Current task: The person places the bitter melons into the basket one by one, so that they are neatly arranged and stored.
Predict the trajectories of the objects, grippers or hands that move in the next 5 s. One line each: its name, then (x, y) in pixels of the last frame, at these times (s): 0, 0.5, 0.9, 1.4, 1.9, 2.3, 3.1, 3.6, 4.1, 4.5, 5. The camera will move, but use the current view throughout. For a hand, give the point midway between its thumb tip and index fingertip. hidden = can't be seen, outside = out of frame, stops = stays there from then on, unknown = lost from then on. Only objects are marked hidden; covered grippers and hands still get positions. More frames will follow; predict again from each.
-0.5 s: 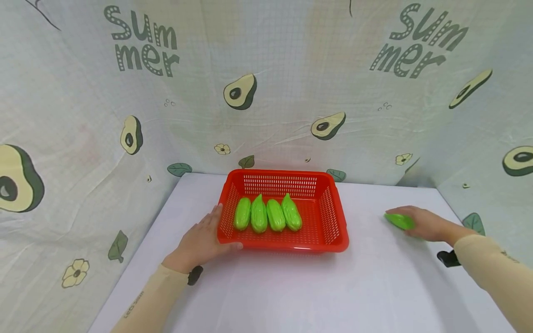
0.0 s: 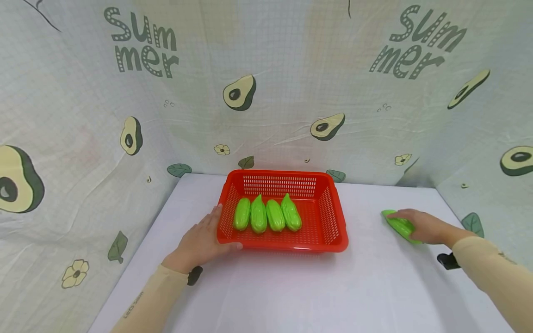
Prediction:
green bitter melon: (402, 228) (402, 229) (400, 228) (395, 222) (388, 210) (379, 193) (332, 186) (317, 197) (311, 205) (307, 211) (306, 214)
right hand: (404, 231) (402, 234) (399, 233) (394, 227) (387, 214) (379, 197) (331, 189) (313, 199) (307, 209) (303, 214) (302, 217)

